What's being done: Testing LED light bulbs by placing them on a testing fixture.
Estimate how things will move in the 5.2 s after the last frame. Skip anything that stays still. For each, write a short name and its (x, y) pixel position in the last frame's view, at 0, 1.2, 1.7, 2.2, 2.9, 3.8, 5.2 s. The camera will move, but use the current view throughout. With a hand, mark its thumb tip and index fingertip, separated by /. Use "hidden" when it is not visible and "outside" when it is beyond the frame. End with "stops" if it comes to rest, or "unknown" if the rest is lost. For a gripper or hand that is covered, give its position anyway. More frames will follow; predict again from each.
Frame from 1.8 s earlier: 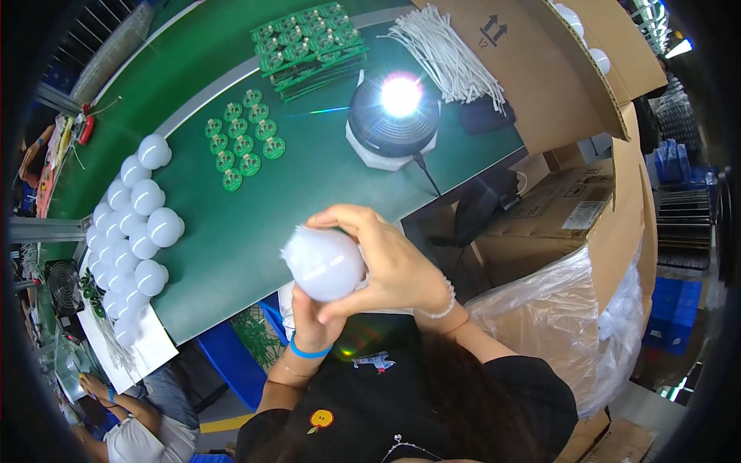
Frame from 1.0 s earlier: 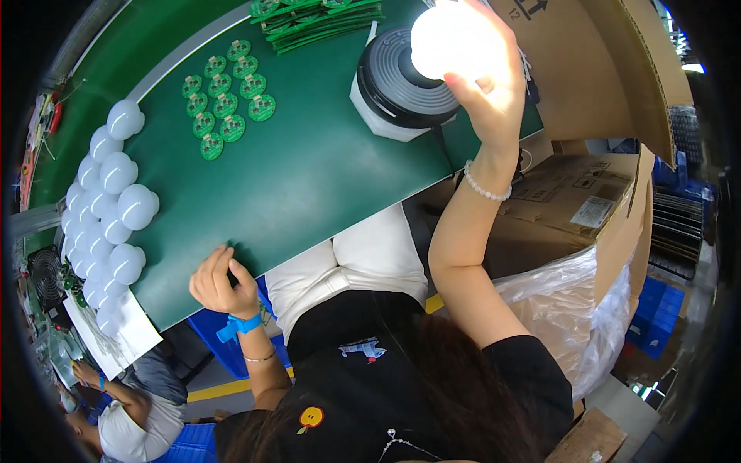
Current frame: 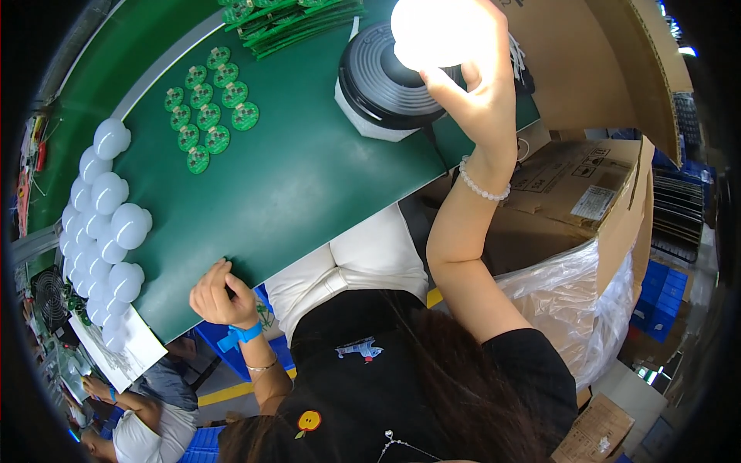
white plastic bulb shell: hidden hidden hidden hidden hidden (613, 348) (340, 201)
white plastic bulb shell: hidden hidden hidden hidden hidden (592, 313) (273, 236)
left hand: (224, 269)/(227, 263) (225, 263)/(228, 261) (217, 258)/(219, 254) (211, 260)/(213, 256) (213, 262)/(216, 257) (489, 360)/(512, 300) (235, 228)/(286, 203)

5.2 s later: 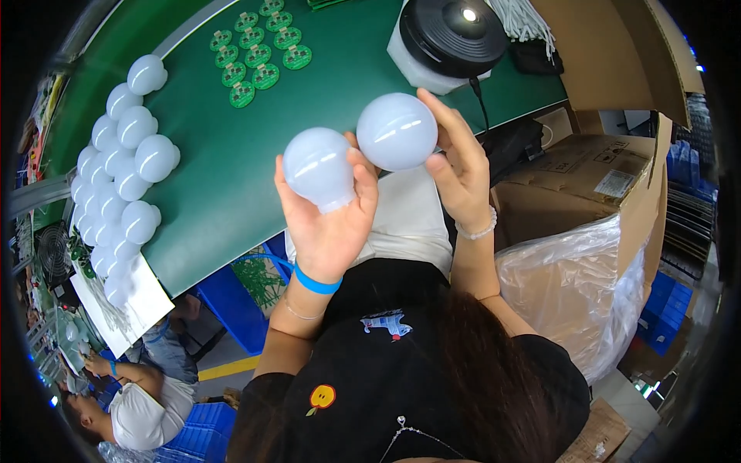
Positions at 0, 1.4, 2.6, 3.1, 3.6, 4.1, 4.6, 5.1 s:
white plastic bulb shell: (396, 131) outside outside outside outside outside outside outside
white plastic bulb shell: (318, 168) (263, 217) hidden (264, 212) stops
left hand: (277, 159)/(337, 133) (297, 210)/(232, 209) unknown
right hand: (419, 156)/(428, 94) (470, 22)/outside (526, 17)/outside (458, 5)/outside (474, 18)/outside outside (470, 18)/outside (471, 24)/outside

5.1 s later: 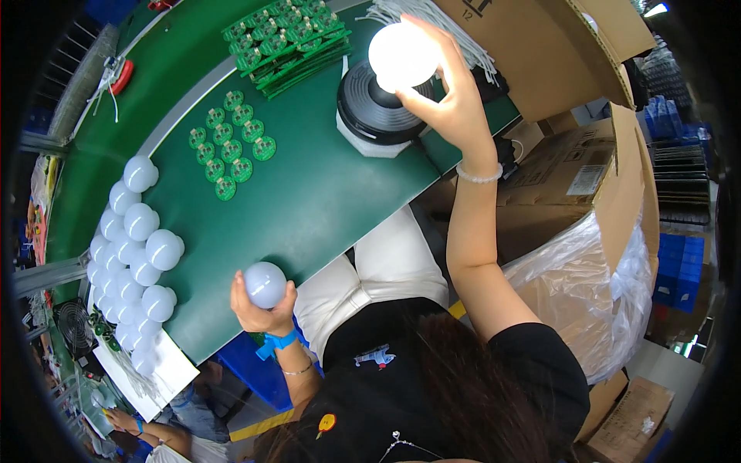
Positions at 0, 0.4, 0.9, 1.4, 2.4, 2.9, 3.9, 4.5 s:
white plastic bulb shell: (264, 285) (260, 286) (315, 309) (435, 76) (410, 62) (393, 63) (404, 60) (398, 53)
left hand: (290, 276)/(237, 276) (290, 280)/(235, 273) (265, 336)/(310, 228) (247, 279)/(235, 270) (251, 274)/(250, 268) stops

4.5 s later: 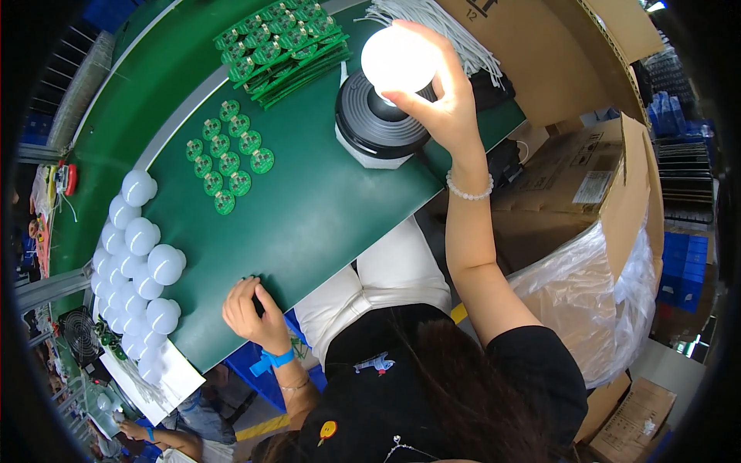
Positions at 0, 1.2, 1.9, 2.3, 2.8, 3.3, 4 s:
right hand: (381, 98)/(403, 29) (424, 71)/(421, 39) (406, 99)/(418, 62) (400, 89)/(420, 50) (407, 88)/(412, 53) (389, 95)/(415, 33) (392, 90)/(422, 21)

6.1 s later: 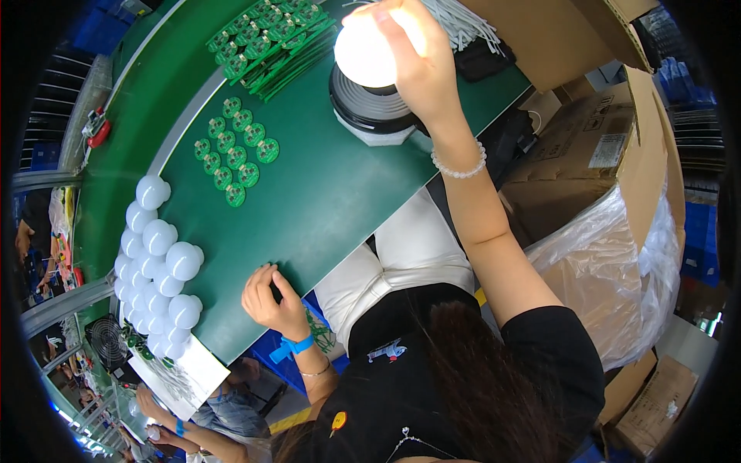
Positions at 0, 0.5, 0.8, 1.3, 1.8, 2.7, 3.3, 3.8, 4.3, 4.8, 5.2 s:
white plastic bulb shell: (370, 51) (363, 49) (386, 44) (391, 52) (293, 242) (181, 207) hidden hidden hidden hidden hidden
left hand: (273, 272)/(273, 269) (273, 271)/(274, 268) (272, 272)/(273, 269) (272, 271)/(273, 270) (311, 276)/(262, 261) (199, 203)/(167, 199) (298, 232)/(255, 198) (335, 238)/(303, 212) (323, 240)/(295, 222) (325, 241)/(303, 225) (300, 236)/(281, 235)
right hand: (375, 48)/(367, 25) (363, 91)/(362, 19) (382, 70)/(395, 21) (362, 91)/(410, 19) (301, 257)/(295, 220) (309, 245)/(289, 218) (584, 255)/(586, 253) (635, 280)/(634, 285) (614, 276)/(626, 273) (616, 263)/(618, 275) (617, 260)/(626, 269)

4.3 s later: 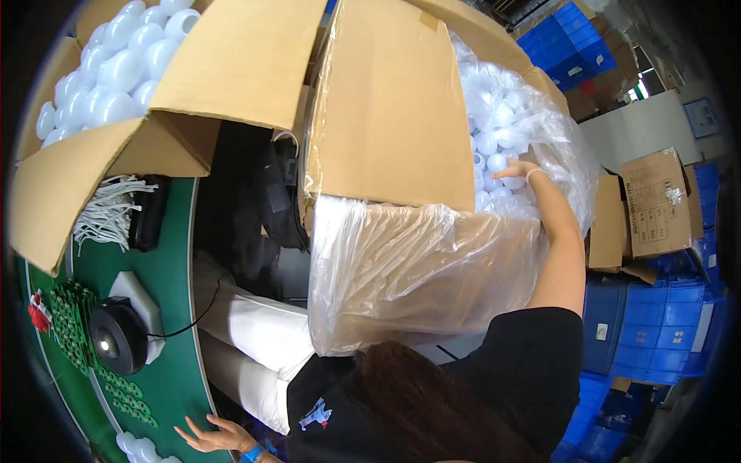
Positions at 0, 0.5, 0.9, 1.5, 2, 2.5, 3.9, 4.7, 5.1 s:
white plastic bulb shell: hidden hidden hidden (515, 118) (192, 424) (161, 437) (193, 449) stops
white plastic bulb shell: hidden hidden hidden (514, 158) (206, 413) (188, 416) (172, 406) (179, 394) (179, 397)
white plastic bulb shell: hidden hidden hidden (490, 129) (169, 395) hidden hidden hidden hidden
left hand: (204, 414)/(183, 416) (205, 414)/(186, 416) (201, 412)/(192, 420) (220, 415)/(201, 415) (208, 430)/(164, 411) (171, 445)/(146, 429) (219, 443)/(179, 450) (218, 442)/(180, 449) (215, 449)/(180, 454)
right hand: (495, 182)/(508, 161) (487, 167)/(503, 169) (487, 162)/(506, 155) (514, 138)/(507, 120) (214, 425)/(181, 404) (194, 427)/(174, 419) (192, 402)/(152, 406) (197, 401)/(162, 388) (200, 405)/(164, 392)

